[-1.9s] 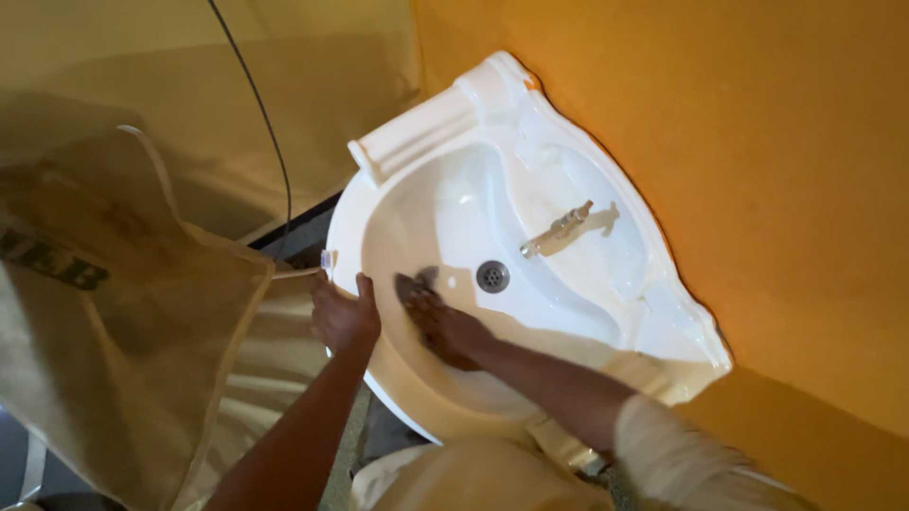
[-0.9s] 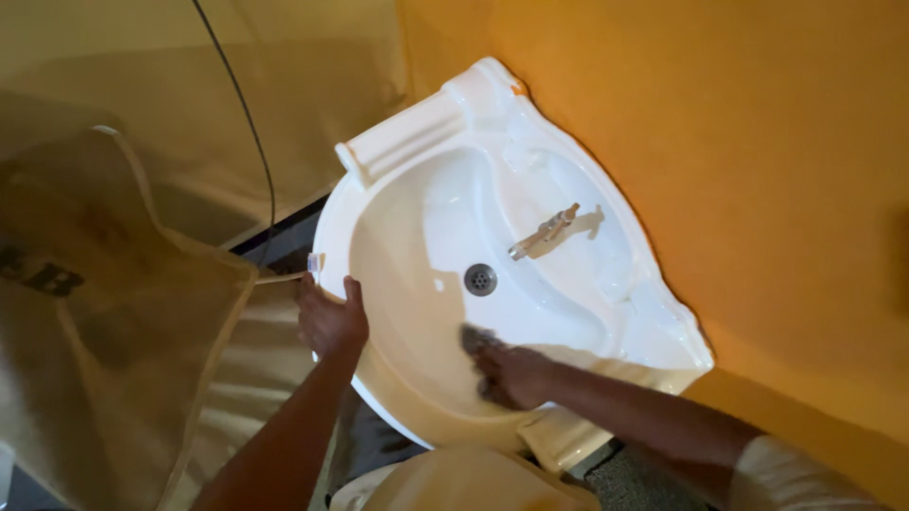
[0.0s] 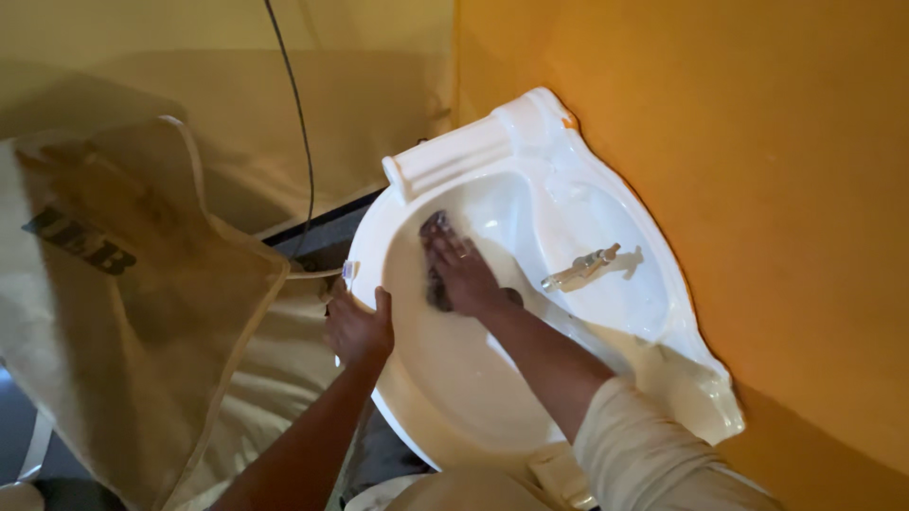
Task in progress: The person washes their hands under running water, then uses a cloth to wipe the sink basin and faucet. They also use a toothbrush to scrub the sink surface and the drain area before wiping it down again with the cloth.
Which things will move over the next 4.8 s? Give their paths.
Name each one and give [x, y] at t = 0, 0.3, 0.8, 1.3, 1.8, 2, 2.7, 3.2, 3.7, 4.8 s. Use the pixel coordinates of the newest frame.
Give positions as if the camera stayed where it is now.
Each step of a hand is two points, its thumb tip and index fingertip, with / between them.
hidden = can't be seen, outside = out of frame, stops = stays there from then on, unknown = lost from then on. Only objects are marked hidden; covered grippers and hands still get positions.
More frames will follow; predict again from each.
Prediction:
blue-grey cloth: [438, 255] [487, 264] [522, 387] [441, 322] [477, 291] [455, 361] [465, 310] [457, 305] [552, 383] [538, 364]
white toothbrush: [345, 294] [347, 294] [349, 294] [352, 299] [347, 296] [339, 305] outside outside [326, 290] [356, 262]
left hand: [381, 292]/[339, 281] [385, 291]/[342, 280] [387, 292]/[343, 282] [387, 297]/[343, 288] [384, 298]/[335, 284] [381, 300]/[317, 283] [243, 458]/[78, 405] [275, 419]/[119, 357] [385, 296]/[303, 259] [400, 272]/[349, 247]
right hand: [447, 277]/[437, 234] [465, 294]/[491, 255] [532, 425]/[513, 372] [449, 381]/[445, 328] [476, 316]/[483, 275] [464, 389]/[456, 345] [457, 359]/[453, 318] [448, 372]/[442, 334] [554, 401]/[555, 359] [535, 386]/[537, 349]

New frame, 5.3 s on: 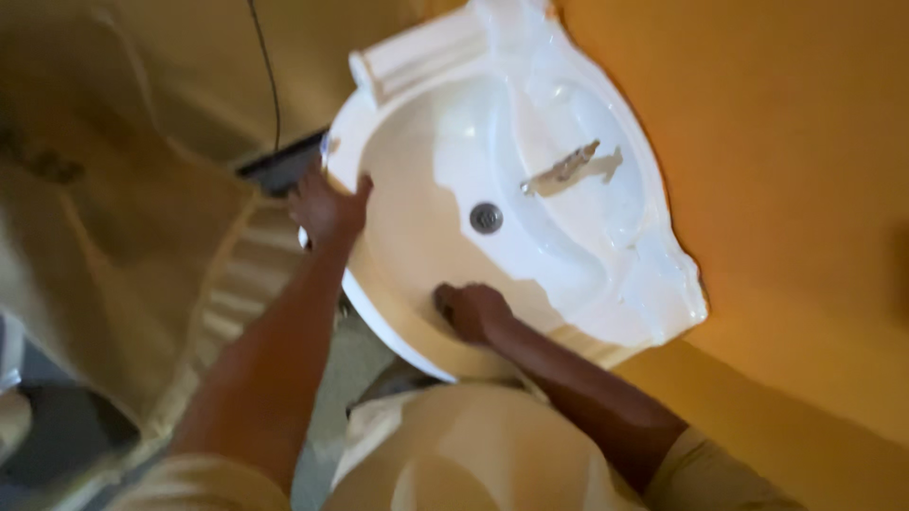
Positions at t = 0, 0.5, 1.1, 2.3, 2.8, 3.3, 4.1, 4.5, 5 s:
blue-grey cloth: [445, 299] [521, 290] [507, 293] [499, 317] [374, 278] [334, 147] [466, 345] [352, 217] [335, 184]
white toothbrush: [321, 168] [325, 193] [318, 209] [312, 213] [296, 282] [288, 318] [320, 328] [316, 334] [307, 387]
left hand: [370, 174]/[317, 150] [361, 187]/[316, 178] [366, 206]/[314, 194] [353, 204]/[310, 200] [300, 274]/[314, 276] [283, 311]/[302, 306] [319, 319]/[336, 322] [312, 328]/[332, 331] [308, 388]/[324, 378]
right hand: [454, 310]/[452, 302] [529, 303]/[523, 273] [509, 301]/[510, 268] [495, 327]/[499, 303] [389, 323]/[364, 287] [328, 163]/[326, 119] [495, 399]/[466, 367] [356, 282]/[335, 227] [327, 267]/[315, 197]

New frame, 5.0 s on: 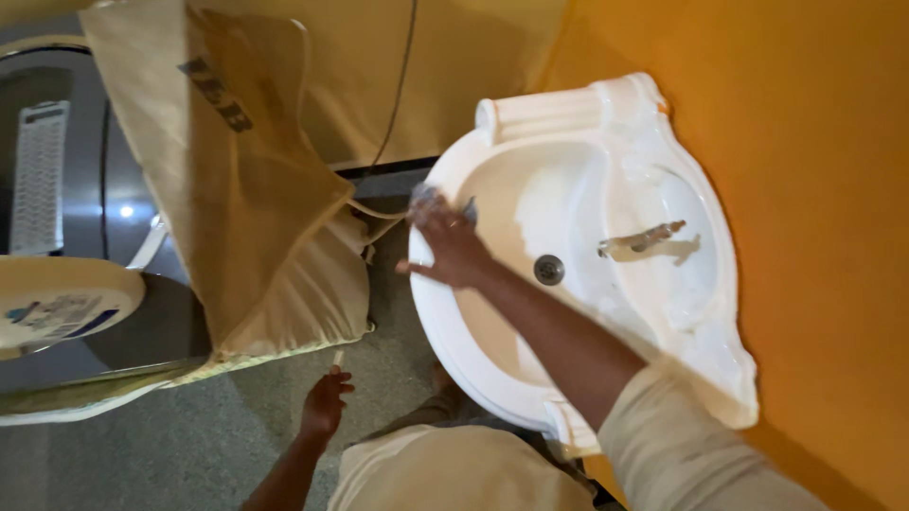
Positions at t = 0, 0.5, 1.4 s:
blue-grey cloth: [433, 206] [485, 392] [582, 436]
white toothbrush: [334, 378] [373, 339] [384, 445]
left hand: [335, 378]/[349, 376] [372, 336]/[385, 340] [385, 449]/[399, 441]
right hand: [403, 270]/[412, 212] [463, 475]/[459, 408] [534, 493]/[568, 435]

